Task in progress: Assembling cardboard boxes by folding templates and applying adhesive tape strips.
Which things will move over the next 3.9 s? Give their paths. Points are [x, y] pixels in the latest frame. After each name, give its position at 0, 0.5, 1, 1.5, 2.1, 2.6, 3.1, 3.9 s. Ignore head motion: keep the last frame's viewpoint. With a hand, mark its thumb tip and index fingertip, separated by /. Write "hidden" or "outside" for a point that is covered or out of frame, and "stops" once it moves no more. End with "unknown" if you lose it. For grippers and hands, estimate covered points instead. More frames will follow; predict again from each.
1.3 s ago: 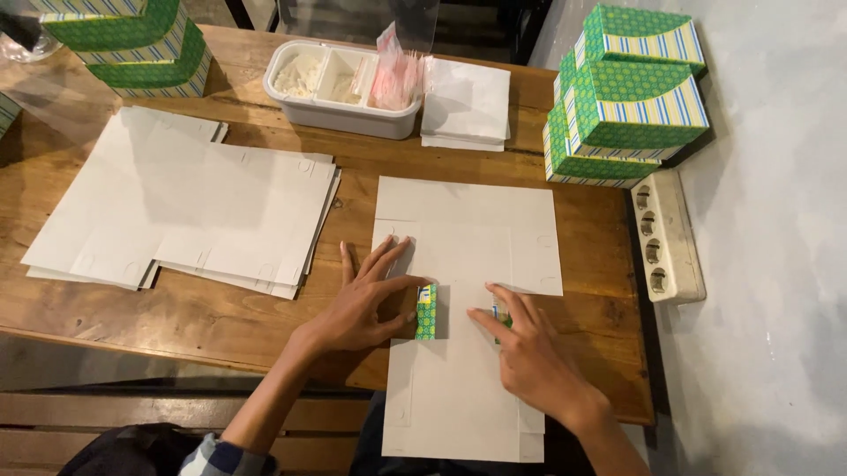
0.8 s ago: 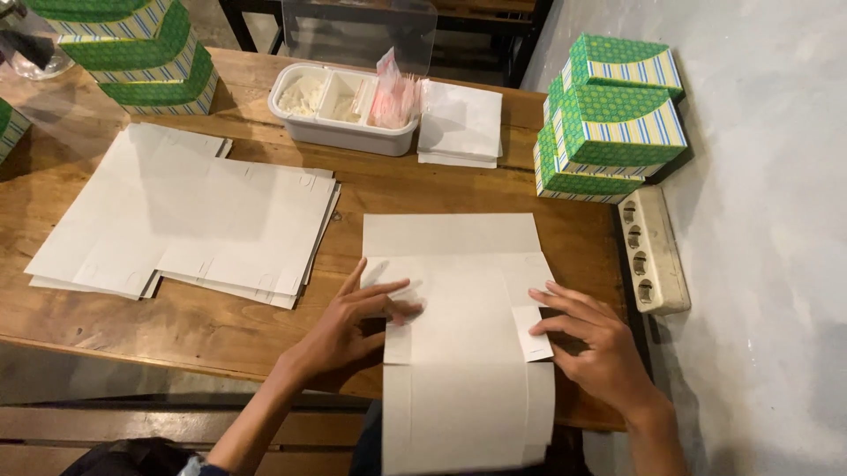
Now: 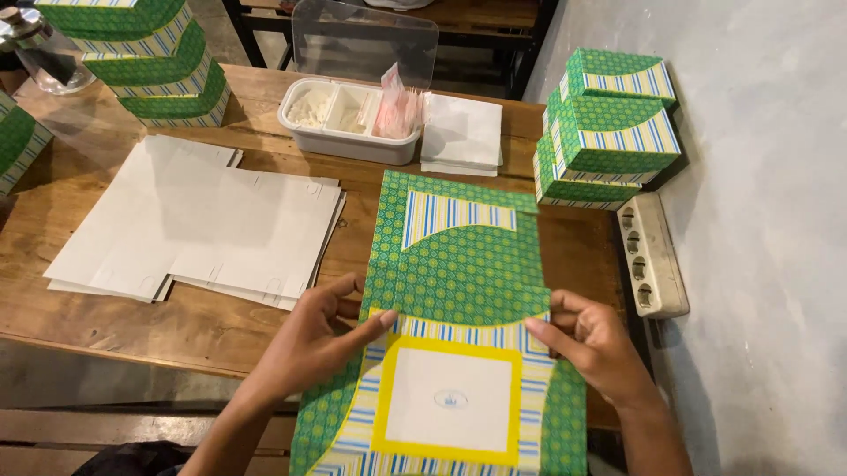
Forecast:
green patterned cardboard box template with white reverse: [453, 338] [452, 319] stops
left hand: [395, 321]/[398, 307] [426, 298]/[439, 248] [479, 316]/[478, 286] [478, 311]/[479, 274] [479, 317]/[477, 292] stops
right hand: [529, 326]/[527, 324] [501, 298]/[516, 303] [495, 280]/[500, 282] [485, 286]/[488, 269] [484, 322]/[484, 236] [486, 279]/[484, 236] [485, 302]/[485, 236] [488, 283]/[487, 236]

